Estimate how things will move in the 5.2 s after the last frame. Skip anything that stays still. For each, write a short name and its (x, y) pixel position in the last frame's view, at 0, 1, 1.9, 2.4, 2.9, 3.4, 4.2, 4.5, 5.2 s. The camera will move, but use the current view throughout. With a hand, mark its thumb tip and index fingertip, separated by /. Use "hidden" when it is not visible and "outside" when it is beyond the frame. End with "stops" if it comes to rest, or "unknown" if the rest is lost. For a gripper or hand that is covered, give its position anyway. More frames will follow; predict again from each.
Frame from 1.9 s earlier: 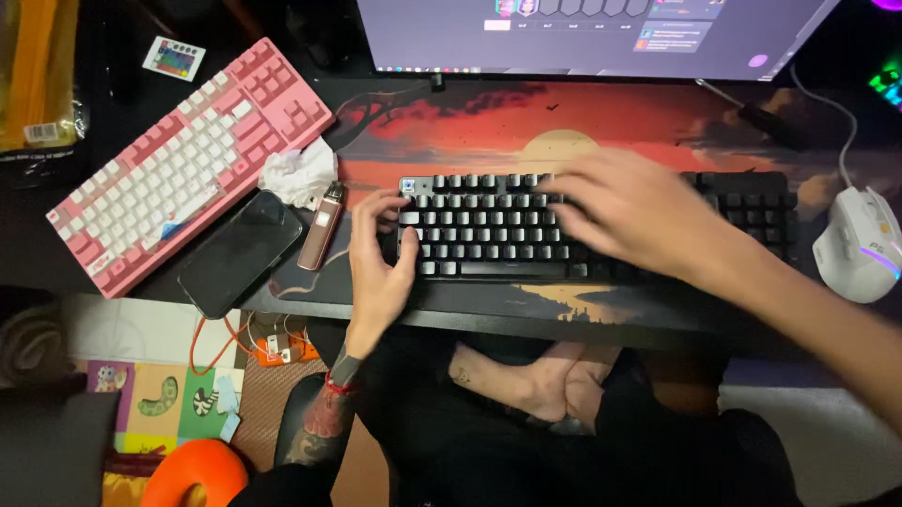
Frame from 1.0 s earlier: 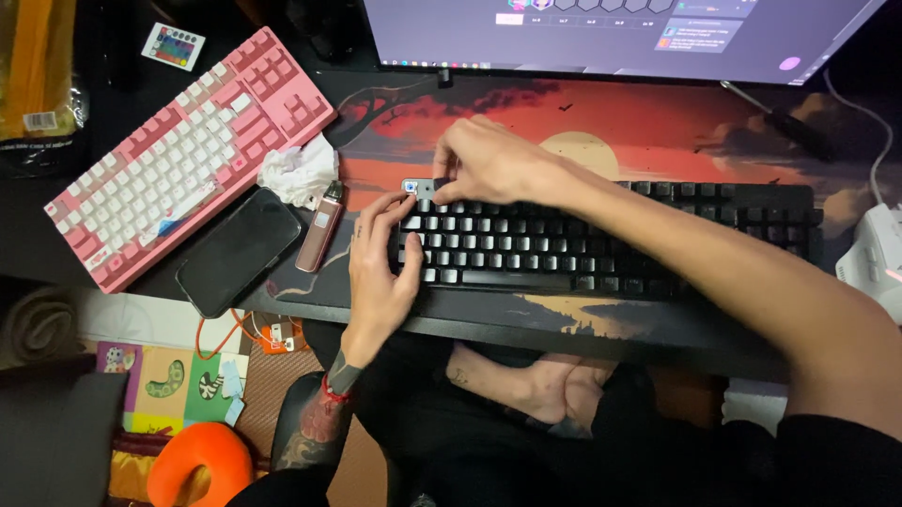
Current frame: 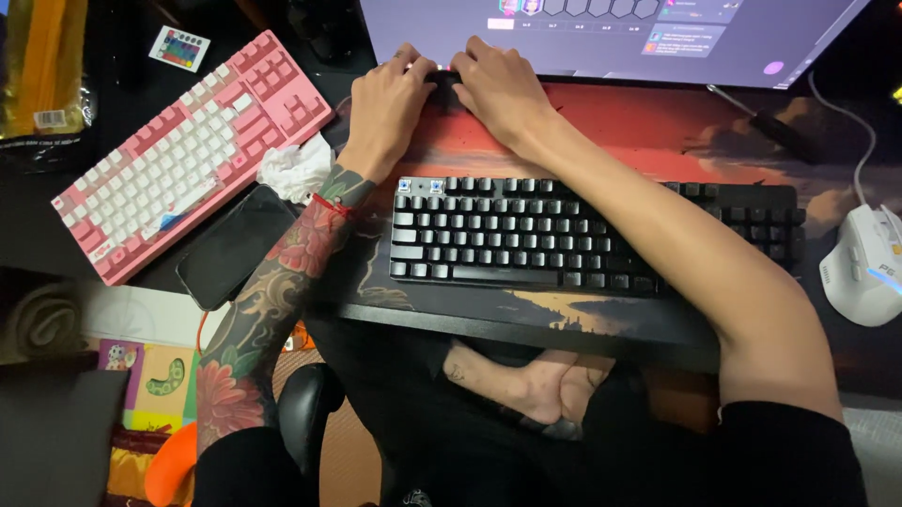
black keycap: (454, 184) (454, 184) (451, 192) (464, 137) (476, 88) stops
left hand: (429, 83)/(428, 69) (427, 88)/(422, 69) (420, 236)/(409, 194) (422, 246)/(407, 199) (422, 244)/(407, 197) (424, 243)/(407, 197) (422, 245)/(408, 197) (421, 244)/(408, 197) (414, 242)/(408, 199)
right hand: (463, 87)/(462, 68) (462, 88)/(466, 67) (448, 220)/(455, 194) (461, 157)/(461, 139) (476, 101)/(478, 79) (476, 97)/(477, 78) (476, 98)/(475, 72) (482, 103)/(481, 80) (478, 89)/(479, 73)

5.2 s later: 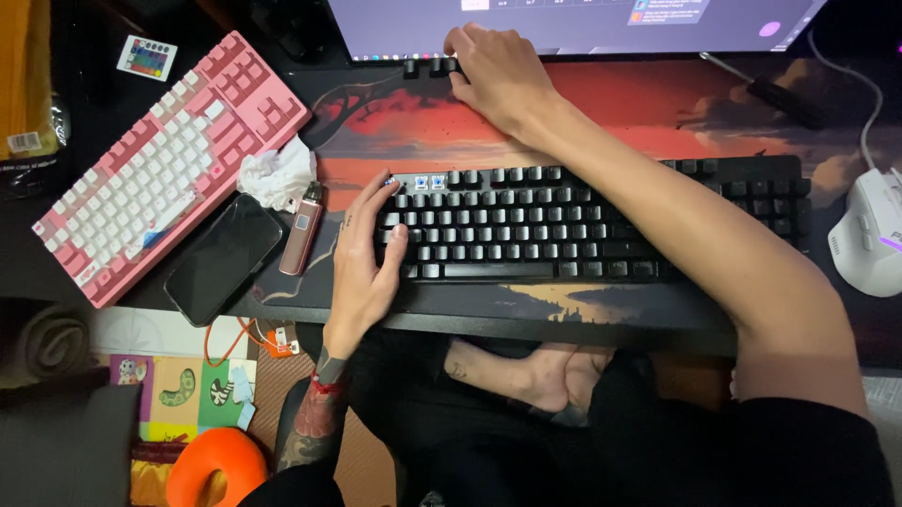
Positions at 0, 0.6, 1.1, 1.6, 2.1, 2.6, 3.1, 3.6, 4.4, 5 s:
black keycap: (457, 177) (457, 177) (457, 177) (457, 177) (457, 177) (457, 177) (454, 177) (453, 180) (459, 148) (473, 64)
left hand: (405, 230)/(395, 187) (407, 232)/(395, 187) (408, 232)/(394, 188) (408, 232)/(395, 188) (408, 232)/(393, 188) (408, 232)/(394, 188) (407, 231)/(401, 187) (406, 231)/(401, 187) (421, 109)/(419, 100) (432, 71)/(437, 45)
right hand: (459, 68)/(458, 50) (459, 70)/(454, 56) (448, 73)/(425, 50) (454, 75)/(431, 56) (441, 77)/(431, 53) (442, 73)/(437, 52) (455, 188)/(464, 174) (456, 205)/(466, 177) (460, 173)/(463, 146) (473, 75)/(475, 61)

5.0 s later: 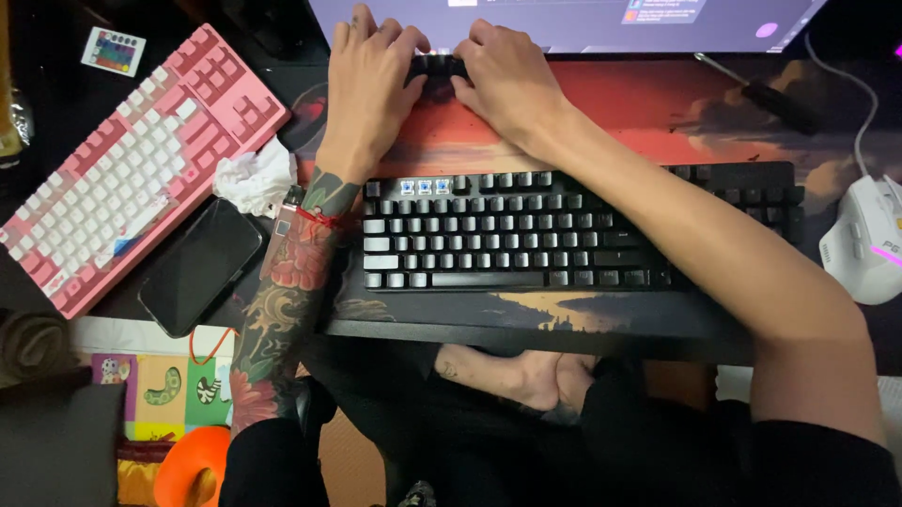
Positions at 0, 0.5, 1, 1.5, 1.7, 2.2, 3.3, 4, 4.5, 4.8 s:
left hand: (417, 72)/(422, 45) (417, 70)/(419, 45) (421, 69)/(418, 50) (424, 65)/(430, 51) (425, 63)/(431, 51) (420, 69)/(417, 48) (425, 69)/(417, 53) (391, 28)/(388, 23) (437, 231)/(437, 191) (444, 228)/(443, 193)
right hand: (460, 75)/(463, 60) (459, 75)/(457, 53) (459, 71)/(455, 50) (459, 72)/(456, 52) (459, 71)/(457, 57) (460, 70)/(456, 52) (462, 73)/(455, 51) (465, 210)/(478, 179) (458, 218)/(472, 185) (464, 201)/(466, 176)

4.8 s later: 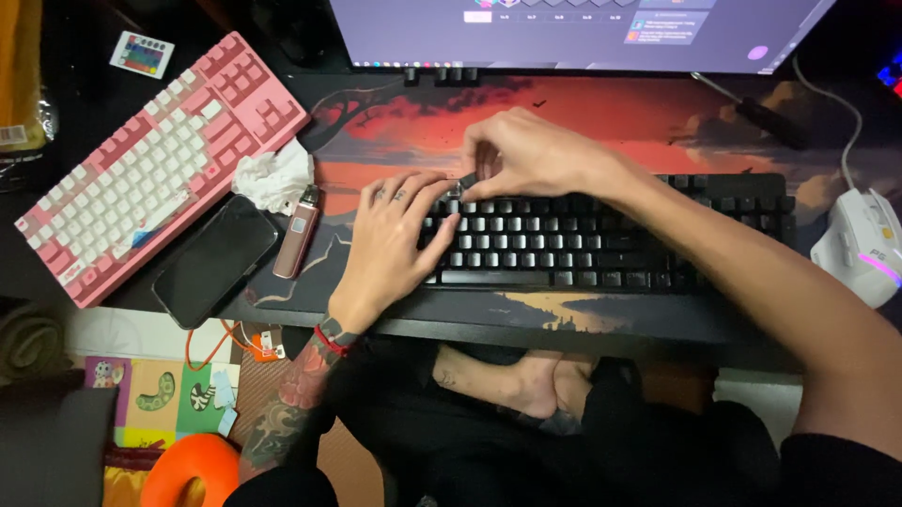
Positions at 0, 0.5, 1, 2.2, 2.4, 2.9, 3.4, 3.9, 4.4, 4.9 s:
black keycap: (468, 180) (497, 95) (490, 83) (486, 75) stops
black keycap: (495, 181) (495, 181) (495, 181) (496, 184) (497, 182) (507, 131) (522, 75) stops
right hand: (476, 196)/(477, 174) (500, 108)/(497, 86) (499, 95)/(497, 77) (501, 204)/(509, 180) (495, 207)/(511, 178) (510, 152)/(510, 132) (525, 86)/(526, 64) (525, 87)/(525, 60) (515, 202)/(523, 179) (525, 186)/(521, 166)

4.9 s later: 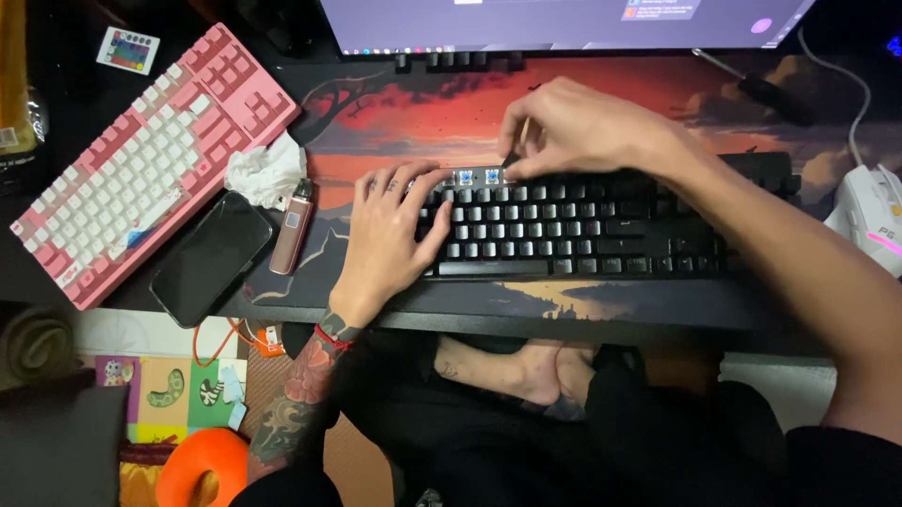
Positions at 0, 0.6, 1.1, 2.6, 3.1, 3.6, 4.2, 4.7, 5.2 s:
black keycap: (510, 161) (536, 62) stops
black keycap: (528, 171) (528, 171) (528, 171) (529, 173) (562, 61) (552, 57) stops
right hand: (521, 175)/(516, 154) (539, 75)/(537, 56) (537, 69)/(528, 46) (532, 193)/(538, 168) (559, 70)/(564, 49) (547, 70)/(558, 46) (555, 70)/(553, 52) (560, 67)/(563, 37) (829, 160)/(890, 119)

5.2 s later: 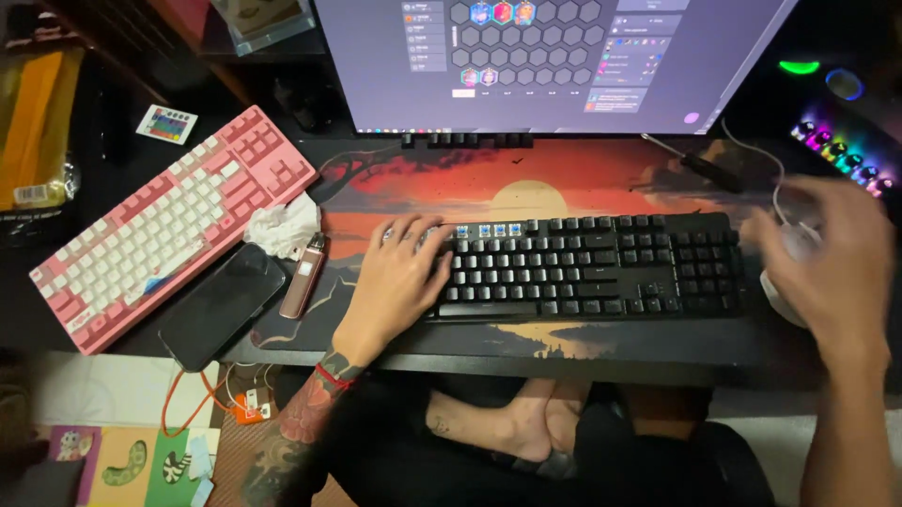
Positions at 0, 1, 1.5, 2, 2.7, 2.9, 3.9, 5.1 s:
white wired gaming mouse: (789, 275) (801, 261) (799, 264) (801, 264) (800, 267) (804, 269) (821, 269) (818, 268)
left hand: (447, 255)/(449, 223) (581, 216)/(539, 213) (580, 219)/(537, 215) (577, 195)/(539, 207) (573, 192)/(538, 206) stops
right hand: (757, 219)/(796, 187) (784, 271)/(808, 235) (781, 274)/(810, 237) (784, 274)/(819, 237) (788, 277)/(821, 242) (792, 277)/(826, 243) (802, 278)/(829, 247) (805, 276)/(834, 247)

